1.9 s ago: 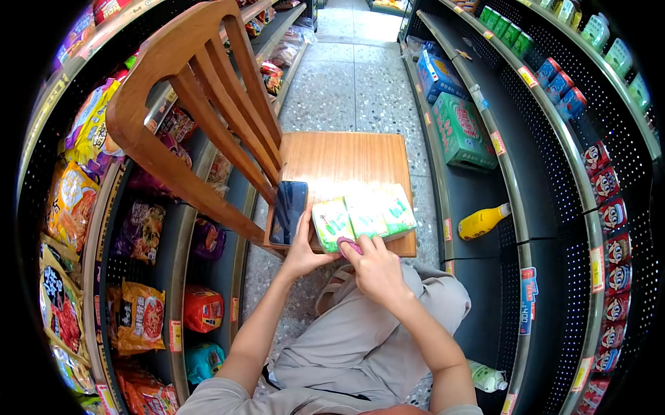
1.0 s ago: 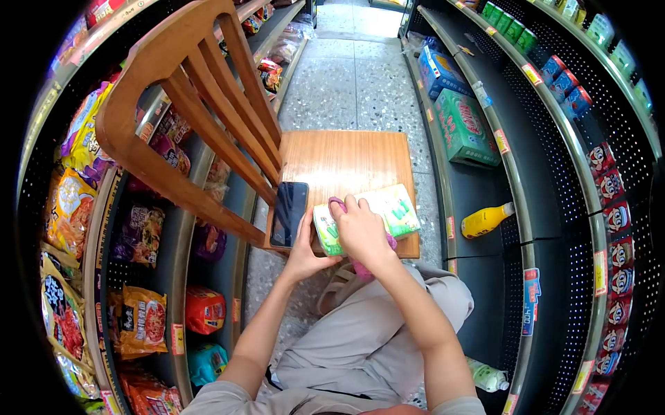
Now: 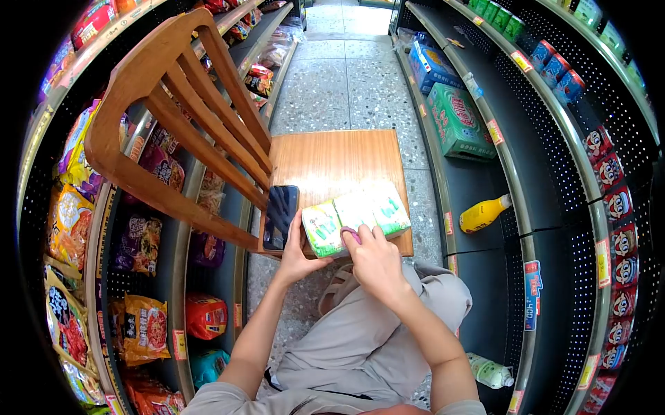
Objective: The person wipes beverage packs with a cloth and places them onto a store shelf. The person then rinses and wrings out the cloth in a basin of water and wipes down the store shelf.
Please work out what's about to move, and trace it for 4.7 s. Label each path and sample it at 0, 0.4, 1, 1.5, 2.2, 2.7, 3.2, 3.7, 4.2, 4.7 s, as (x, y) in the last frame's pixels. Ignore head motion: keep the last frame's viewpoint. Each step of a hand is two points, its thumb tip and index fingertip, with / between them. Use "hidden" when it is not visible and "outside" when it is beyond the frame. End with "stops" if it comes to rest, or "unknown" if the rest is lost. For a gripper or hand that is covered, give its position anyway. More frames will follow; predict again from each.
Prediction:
pink cloth: (352, 237) (359, 230) (361, 231) (371, 237) (374, 258) (374, 264) (382, 266) (381, 260) (384, 256) (387, 252)
left hand: (332, 260)/(301, 210) (332, 261)/(300, 211) (333, 262)/(301, 209) (353, 252)/(331, 199) (355, 247)/(337, 203) (357, 247)/(336, 203) (368, 245)/(348, 201) stops
right hand: (359, 253)/(349, 234) (345, 220)/(341, 207) (368, 248)/(360, 233) (374, 252)/(370, 237) (360, 209)/(360, 198) (376, 236)/(373, 222) (394, 252)/(387, 230) (382, 224)/(382, 210) (379, 205)/(376, 195) (395, 203)/(391, 192)

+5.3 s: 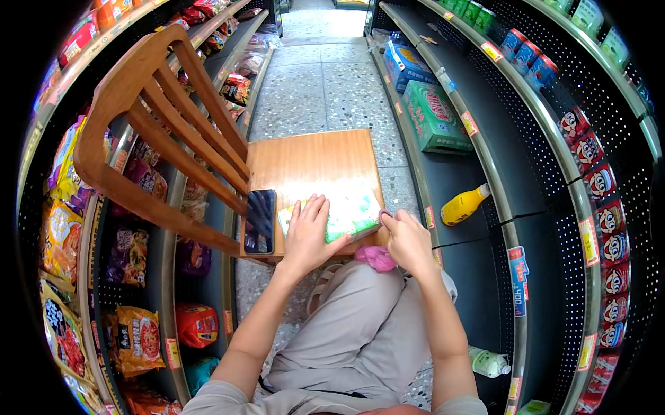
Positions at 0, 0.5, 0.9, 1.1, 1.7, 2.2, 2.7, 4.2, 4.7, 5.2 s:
pink cloth: (375, 255) (374, 249) (372, 243) (371, 244) (377, 246) (381, 234) (365, 254) (326, 259) (401, 210) (399, 215)
right hand: (391, 231)/(385, 219) (380, 218)/(371, 209) (360, 200)/(353, 191) (366, 206)/(357, 197) (392, 238)/(378, 223) (364, 235)/(363, 220) (372, 256)/(364, 217) (388, 275)/(359, 247) (385, 191)/(386, 193) (379, 210)/(382, 193)

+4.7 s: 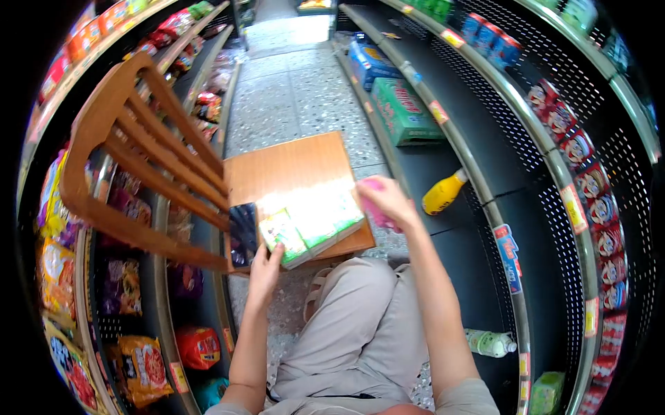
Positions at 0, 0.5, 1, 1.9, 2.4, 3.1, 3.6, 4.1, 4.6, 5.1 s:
green beverage carton pack: (312, 226) (317, 214) (317, 219) (526, 289) (548, 336) (540, 337) (540, 346) (543, 350) (550, 344) (550, 344)
pink cloth: (378, 204) (376, 210) (373, 221) (536, 344) (543, 381) (538, 377) (537, 383) (538, 387) (530, 354) (456, 281)
left hand: (280, 243)/(278, 238) (291, 239)/(272, 214) (298, 250)/(277, 227) (509, 297)/(522, 272) (547, 332)/(562, 312) (540, 335)/(556, 313) (542, 343)/(555, 325) (543, 345)/(561, 322) (516, 357)/(523, 343) (426, 255)/(431, 248)
right hand: (360, 188)/(361, 190) (356, 208)/(357, 190) (360, 228)/(364, 199) (531, 333)/(552, 321) (550, 369)/(564, 364) (540, 371)/(544, 373) (541, 378)/(544, 381) (543, 382)/(546, 386) (548, 344)/(549, 343) (503, 262)/(493, 259)

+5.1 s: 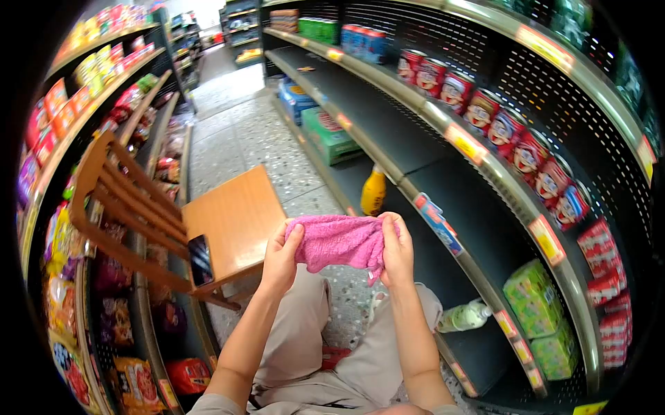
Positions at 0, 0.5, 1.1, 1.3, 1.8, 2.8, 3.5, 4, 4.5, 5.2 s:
pink cloth: (339, 243) (302, 248) (310, 241) (304, 239) (268, 246) (267, 243) (255, 194) (244, 161) (266, 169) (390, 284)
wooden chair: (193, 230) (193, 230) (196, 233) (195, 236) (169, 243) (170, 239) (174, 190) (176, 163) (178, 159) (181, 159)
left hand: (296, 224)/(306, 220) (223, 241)/(212, 226) (143, 255)/(137, 253) (142, 255)/(135, 253) (115, 263)/(111, 262) (117, 257)/(115, 256) (130, 184)/(128, 186) (141, 148)/(137, 150) (144, 153)/(137, 158) (272, 235)/(278, 232)
right hand: (387, 216)/(377, 217) (332, 208)/(324, 210) (290, 217)/(294, 214) (277, 225)/(278, 215) (245, 234)/(249, 217) (244, 228)/(245, 216) (237, 173)/(239, 167) (229, 142)/(230, 140) (260, 160)/(261, 159) (388, 272)/(387, 263)

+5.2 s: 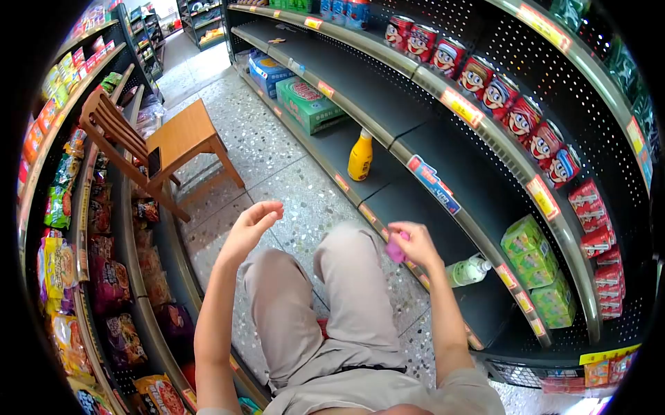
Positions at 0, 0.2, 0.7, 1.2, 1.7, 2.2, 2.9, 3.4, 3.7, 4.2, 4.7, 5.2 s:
pink cloth: (397, 247) (412, 283) (377, 279) (334, 180) (333, 126) (295, 123) outside (238, 404) (285, 389) (313, 381) (314, 357) (324, 291)
red plastic stool: (323, 328) (323, 328) (323, 328) (323, 328) (323, 328) (323, 328) (323, 328) (323, 328) (323, 328) (345, 355) (353, 314) (342, 217)
left hand: (275, 214)/(281, 209) (279, 220)/(284, 216) (274, 191)/(278, 191) (264, 146)/(268, 149) (244, 84)/(252, 92) (243, 36)/(253, 48) (406, 242)/(402, 260) (346, 315)/(341, 316) (338, 331)/(335, 328) (339, 343)/(334, 339) (336, 293)/(334, 296) (307, 201)/(310, 207)
right hand: (394, 235)/(391, 226) (395, 258)/(394, 251) (367, 267)/(366, 264) (330, 179)/(330, 177) (325, 124)/(324, 126) (309, 102)/(322, 106) outside (290, 408)/(296, 409) (309, 393)/(313, 396) (333, 380)/(339, 384) (337, 350)/(350, 355) (344, 265)/(366, 272)

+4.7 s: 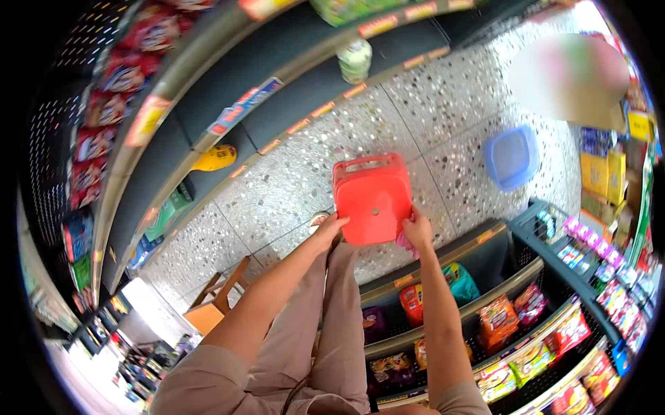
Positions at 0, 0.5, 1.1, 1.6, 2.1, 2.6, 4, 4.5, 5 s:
pink cloth: (406, 241) (348, 251) (282, 267) (284, 235) (321, 237) (282, 192) (394, 231) (430, 294) (450, 286)
red plastic stool: (372, 199) (292, 221) (236, 254) (257, 236) (280, 244) (272, 245) hidden hidden hidden
left hand: (350, 217)/(352, 212) (267, 258)/(271, 249) (218, 277)/(224, 272) (250, 240)/(259, 242) (269, 247)/(271, 250) (258, 187)/(260, 180) (332, 196)/(346, 185) (414, 247)/(424, 241) (457, 230)/(461, 225)
right hand: (404, 220)/(412, 204) (325, 231)/(333, 202) (261, 251)/(269, 243) (269, 233)/(276, 228) (308, 243)/(311, 240) (267, 195)/(270, 193) (424, 231)/(424, 218) (456, 305)/(459, 296) (471, 292)/(473, 286)

